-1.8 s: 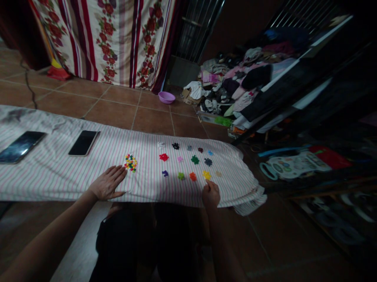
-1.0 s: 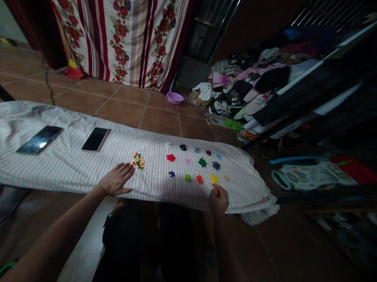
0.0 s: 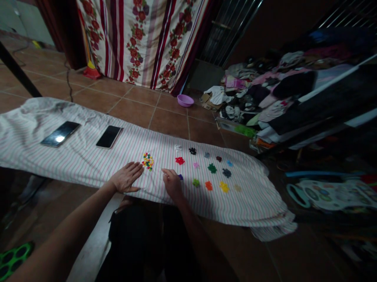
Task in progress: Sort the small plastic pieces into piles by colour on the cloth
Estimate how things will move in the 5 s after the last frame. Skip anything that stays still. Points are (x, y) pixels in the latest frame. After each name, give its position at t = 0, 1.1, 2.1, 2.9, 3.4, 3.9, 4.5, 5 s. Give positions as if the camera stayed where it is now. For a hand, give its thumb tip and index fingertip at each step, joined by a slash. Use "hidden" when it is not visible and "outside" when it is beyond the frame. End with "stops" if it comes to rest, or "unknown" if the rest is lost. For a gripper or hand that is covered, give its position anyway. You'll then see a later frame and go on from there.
small yellow plastic piece: hidden (154, 164) (159, 164) (160, 165) (174, 167) (205, 178) (230, 190) (228, 188)
right hand: (166, 175)/(161, 170) (155, 165)/(153, 162) (159, 165)/(158, 165) (161, 167)/(159, 165) (176, 171)/(172, 168) (209, 181)/(206, 178) (234, 192)/(231, 189) (231, 189)/(228, 187)

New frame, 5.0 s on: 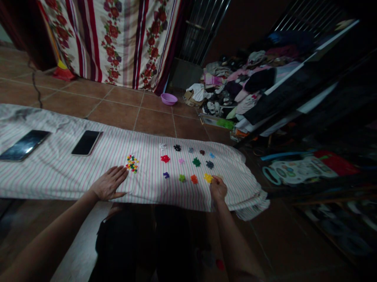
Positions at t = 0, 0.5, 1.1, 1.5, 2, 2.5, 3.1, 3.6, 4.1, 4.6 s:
right hand: (214, 179)/(212, 177) (214, 182)/(211, 177) (213, 183)/(211, 175) (214, 183)/(212, 176) (214, 183)/(213, 177) (200, 171)/(197, 166) (150, 166)/(145, 163) (138, 163)/(132, 161) (135, 163)/(134, 163) (139, 160)/(138, 161)

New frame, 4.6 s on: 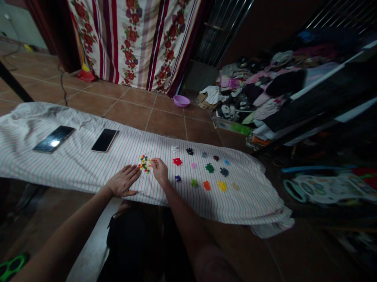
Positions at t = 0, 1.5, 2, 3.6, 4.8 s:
small orange plastic piece: (151, 161) (201, 176) (208, 186) hidden hidden
right hand: (152, 161)/(150, 162) (203, 179)/(201, 175) (211, 186)/(208, 183) (214, 187)/(211, 181) (151, 167)/(148, 163)

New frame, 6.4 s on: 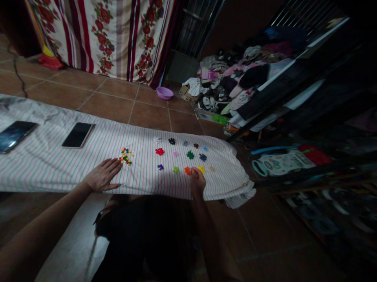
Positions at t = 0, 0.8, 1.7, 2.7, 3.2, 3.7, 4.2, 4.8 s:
right hand: (194, 172)/(192, 170) (192, 174)/(189, 169) (186, 171)/(185, 167) (193, 172)/(194, 167) (156, 167)/(152, 166) (131, 166)/(128, 165) (129, 166)/(129, 166) (132, 170)/(131, 172)

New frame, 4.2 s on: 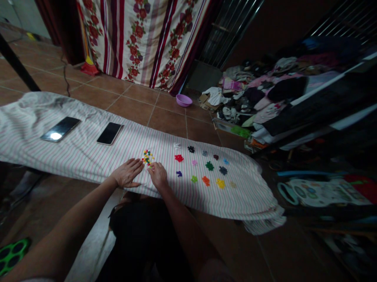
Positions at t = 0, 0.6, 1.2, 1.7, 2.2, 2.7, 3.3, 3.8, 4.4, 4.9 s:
small lime green plastic piece: (149, 166) (151, 172) (161, 179) (197, 180) (197, 180) (198, 179) hidden hidden hidden hidden
right hand: (149, 168)/(149, 168) (152, 172)/(151, 175) (163, 182)/(159, 181) (198, 183)/(197, 178) (198, 186)/(197, 180) (195, 184)/(196, 177) (191, 181)/(193, 175) (192, 179)/(193, 174) (193, 184)/(195, 179) (184, 185)/(180, 183)

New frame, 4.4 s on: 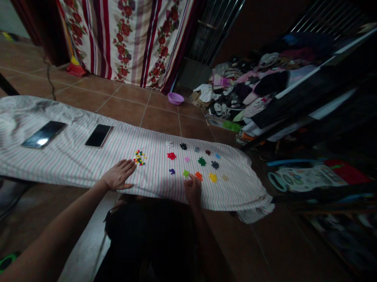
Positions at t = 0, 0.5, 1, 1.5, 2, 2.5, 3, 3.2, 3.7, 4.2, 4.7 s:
small dark green plastic piece: hidden hidden (143, 164) (143, 164) (147, 164) (151, 164) (170, 159) (176, 159) (202, 163) (206, 161) (205, 160)
right hand: (186, 180)/(188, 175) (177, 182)/(174, 180) (151, 174)/(147, 167) (144, 166)/(143, 163) (148, 166)/(146, 164) (152, 167)/(150, 163) (172, 163)/(168, 160) (179, 163)/(176, 160) (203, 165)/(203, 163) (209, 162)/(206, 160) (207, 162)/(204, 161)

